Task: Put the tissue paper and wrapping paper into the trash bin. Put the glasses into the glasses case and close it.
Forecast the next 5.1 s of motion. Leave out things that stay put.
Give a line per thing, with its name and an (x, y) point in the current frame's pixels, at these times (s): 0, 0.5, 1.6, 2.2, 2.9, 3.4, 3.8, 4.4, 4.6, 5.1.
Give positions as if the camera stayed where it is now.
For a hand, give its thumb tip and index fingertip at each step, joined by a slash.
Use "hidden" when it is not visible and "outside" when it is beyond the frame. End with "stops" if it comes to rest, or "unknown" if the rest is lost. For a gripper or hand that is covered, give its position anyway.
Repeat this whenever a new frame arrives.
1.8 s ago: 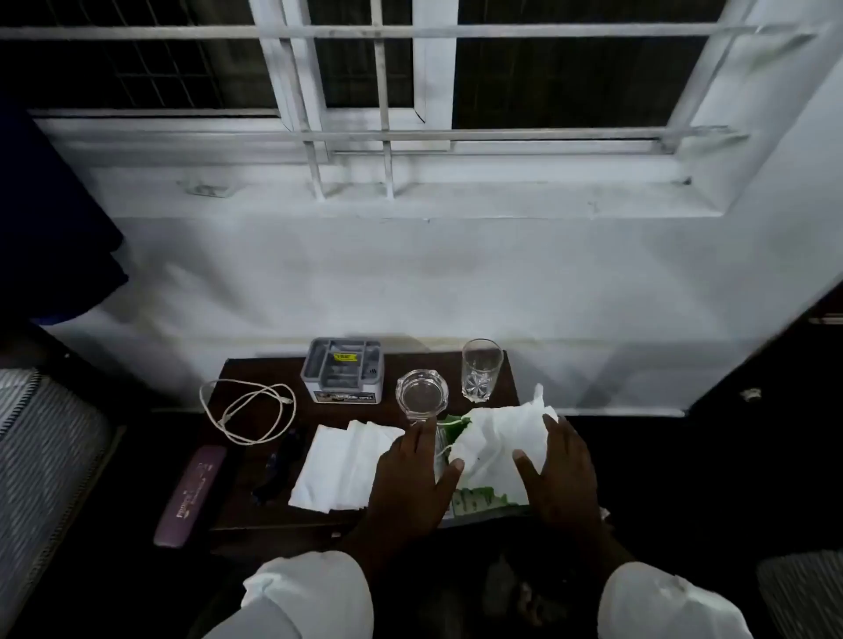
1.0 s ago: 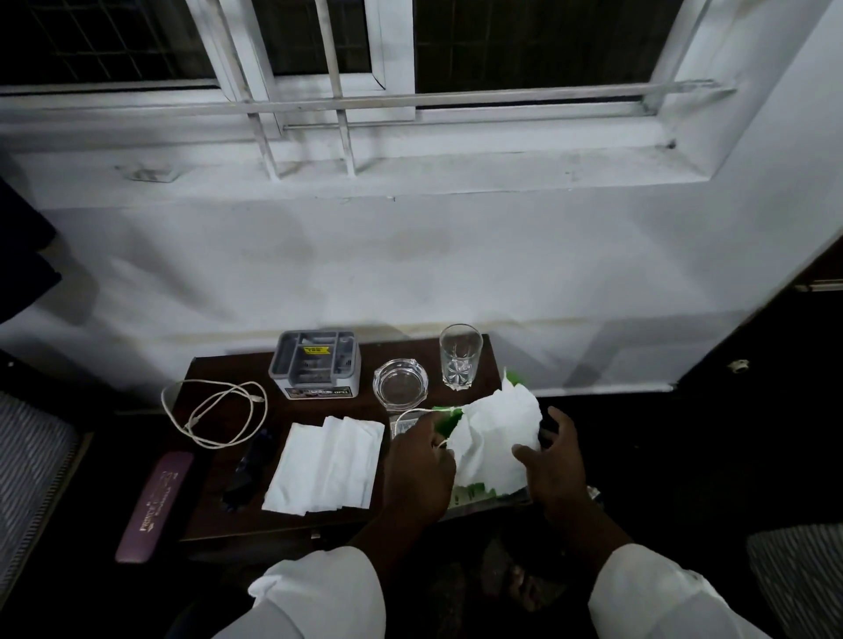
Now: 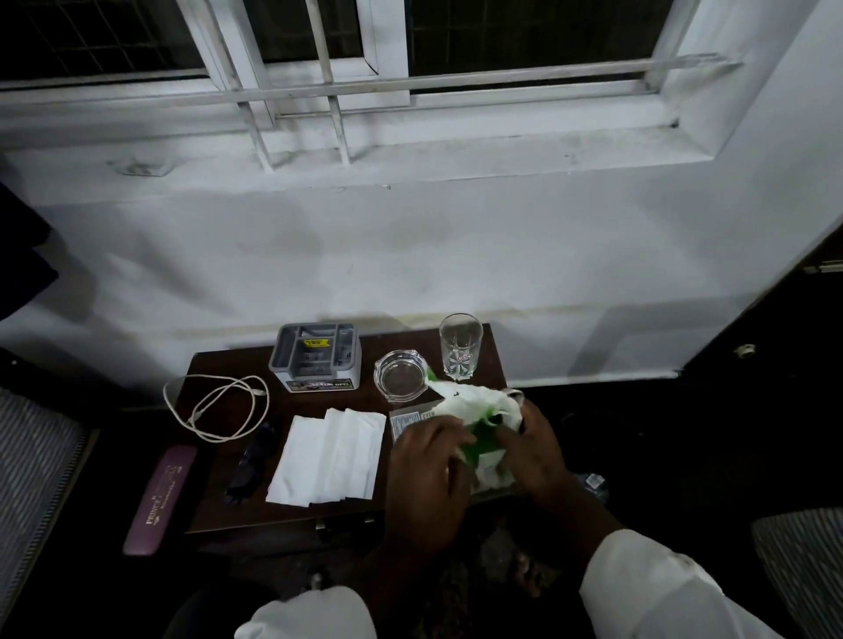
bunch of white tissue and green wrapping: (479, 430) (472, 447) (513, 422) (592, 442) (622, 477) (592, 484) stops
left hand: (455, 457)/(471, 437) (426, 463)/(400, 445) (516, 430)/(530, 441) (578, 436)/(595, 451) (591, 445)/(603, 461) (584, 449)/(598, 467) (581, 442)/(594, 458) (549, 427)/(561, 445) (525, 430)/(538, 446) (423, 453)/(447, 470)
right hand: (495, 427)/(489, 406) (504, 440)/(504, 430) (520, 439)/(510, 415) (607, 458)/(608, 434) (635, 487)/(649, 478) (633, 496)/(646, 487) (640, 492)/(655, 481) (633, 453)/(648, 434) (621, 445)/(636, 424) (524, 451)/(539, 417)

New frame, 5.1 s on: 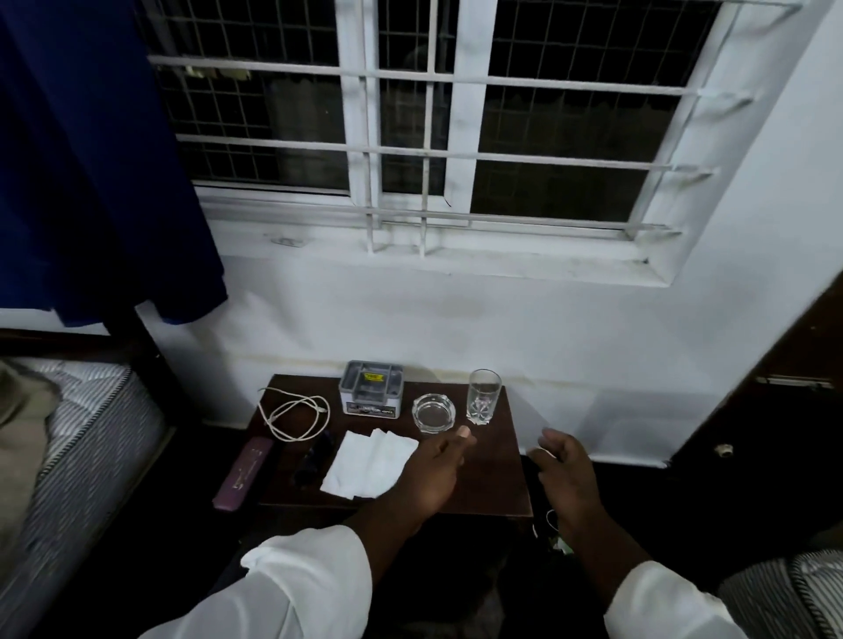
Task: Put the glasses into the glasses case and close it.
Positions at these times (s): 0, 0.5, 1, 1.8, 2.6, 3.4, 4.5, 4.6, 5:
purple glasses case: (242, 473) (242, 473) (242, 473) (242, 473) (252, 466) (300, 432) (359, 451) stops
left hand: (466, 431)/(479, 445) (417, 438)/(433, 455) (386, 455)/(403, 464) (343, 455)/(342, 463) (269, 481)/(243, 450) (306, 451)/(287, 433) (341, 469)/(344, 452) (342, 471)/(349, 441) (355, 461)/(346, 438)
right hand: (529, 451)/(540, 433) (453, 448)/(459, 428) (418, 465)/(424, 442) (356, 467)/(363, 449) (317, 461)/(324, 443) (308, 445)/(313, 433) (340, 454)/(341, 458) (342, 455)/(343, 460) (365, 452)/(362, 449)

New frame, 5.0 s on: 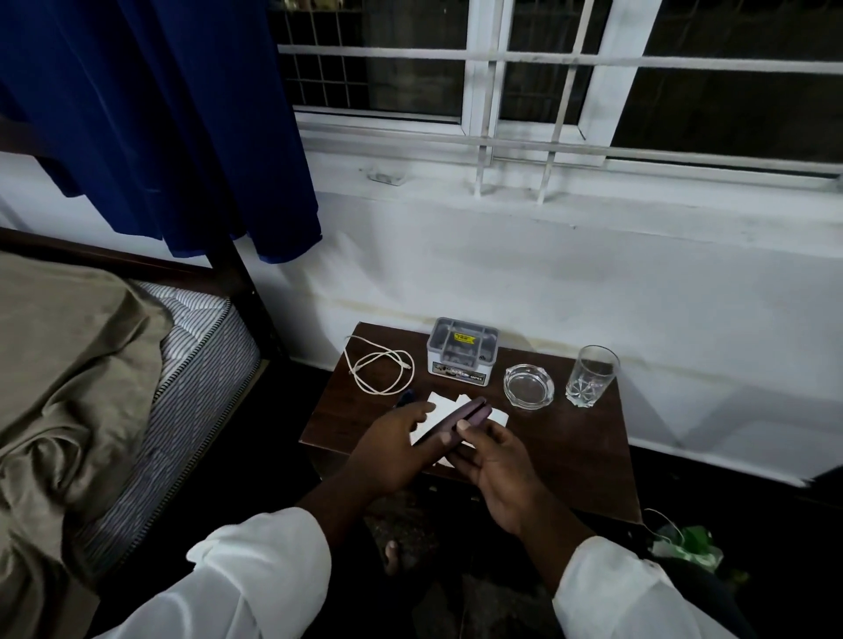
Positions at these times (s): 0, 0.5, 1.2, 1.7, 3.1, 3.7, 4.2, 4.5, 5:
purple glasses case: (454, 426) (438, 419) (330, 419) (330, 425) (447, 385) (472, 400) (478, 418) (485, 429) (491, 434)
dark blue glasses: (403, 399) (403, 399) (403, 399) (376, 423) (438, 414) (478, 424) (484, 438) (491, 437) hidden
left hand: (448, 436)/(438, 407) (391, 406)/(402, 423) (288, 413)/(299, 430) (287, 421)/(297, 440) (408, 369)/(418, 375) (422, 378)/(434, 383) (443, 394)/(450, 398) (453, 405)/(467, 408) (468, 430)/(472, 416)
right hand: (459, 427)/(454, 422) (457, 431)/(458, 417) (404, 416)/(399, 399) (395, 417)/(383, 411) (454, 399)/(448, 408) (556, 389)/(558, 377) (532, 423)/(519, 411) (541, 417)/(522, 415) (522, 421)/(524, 416)

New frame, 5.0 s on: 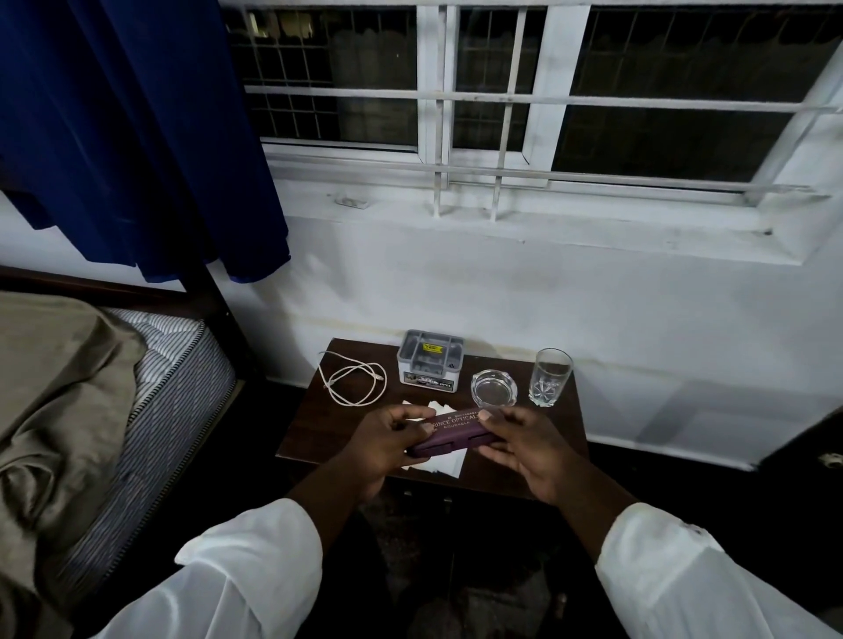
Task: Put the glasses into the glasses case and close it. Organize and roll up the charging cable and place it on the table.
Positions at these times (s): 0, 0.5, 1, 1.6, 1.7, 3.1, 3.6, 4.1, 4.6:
purple glasses case: (454, 432) (432, 429) (355, 417) (310, 425) (313, 423) stops
left hand: (431, 429)/(436, 417) (417, 440)/(417, 418) (353, 459)/(342, 427) (322, 461)/(310, 450) (324, 456)/(311, 450) (336, 386)/(319, 386) (345, 373)/(332, 379) (331, 376)/(329, 377) (337, 349)/(331, 351)
right hand: (480, 418)/(482, 414) (459, 420)/(458, 409) (374, 407)/(379, 399) (328, 431)/(329, 420) (329, 432)/(331, 419) (364, 412)/(371, 401) (375, 404)/(380, 391) (374, 403)/(379, 389) (377, 380)/(382, 368)

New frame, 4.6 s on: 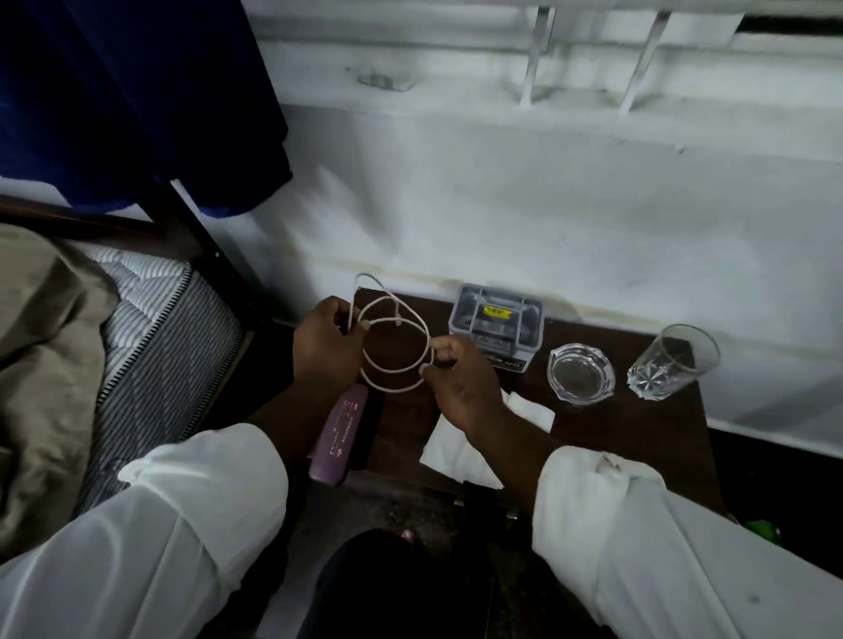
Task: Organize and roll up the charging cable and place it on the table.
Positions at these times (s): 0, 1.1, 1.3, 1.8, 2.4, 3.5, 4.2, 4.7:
white charging cable: (393, 343) (662, 577) outside outside outside outside hidden hidden
left hand: (366, 320)/(357, 322) (615, 565)/(632, 575) outside outside unknown
right hand: (423, 366)/(429, 347) (784, 494)/(826, 494) outside outside unknown

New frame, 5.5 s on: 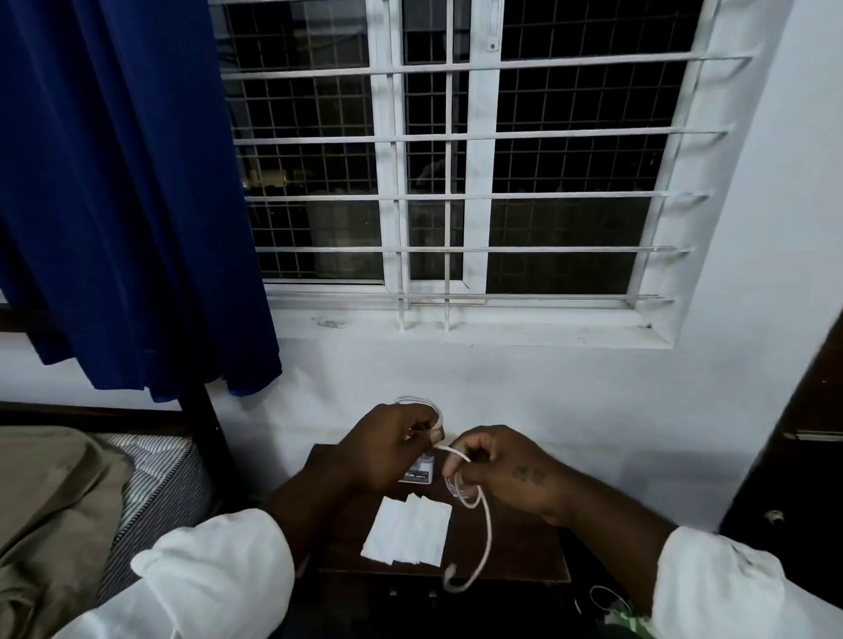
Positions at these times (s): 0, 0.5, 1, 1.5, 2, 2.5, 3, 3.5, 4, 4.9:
white charging cable: (450, 455) (466, 431) (426, 381) (437, 438) (452, 429) (433, 400) (436, 429) (438, 452) (453, 458) (457, 477)
left hand: (435, 427)/(422, 441) (450, 424)/(455, 446) (384, 329)/(400, 342) (433, 417)/(427, 436) (455, 415)/(469, 433) (421, 368)/(437, 367) (444, 417)/(446, 438) (447, 422)/(447, 453) (445, 421)/(453, 449) (450, 434)/(454, 456)
right hand: (464, 474)/(447, 476) (478, 419)/(478, 415) (487, 439)/(471, 446) (457, 443)/(457, 451) (471, 400)/(468, 399) (460, 462)/(454, 483) (446, 449)/(435, 448) (451, 429)/(455, 423) (469, 415)/(469, 406) (466, 428)/(455, 430)

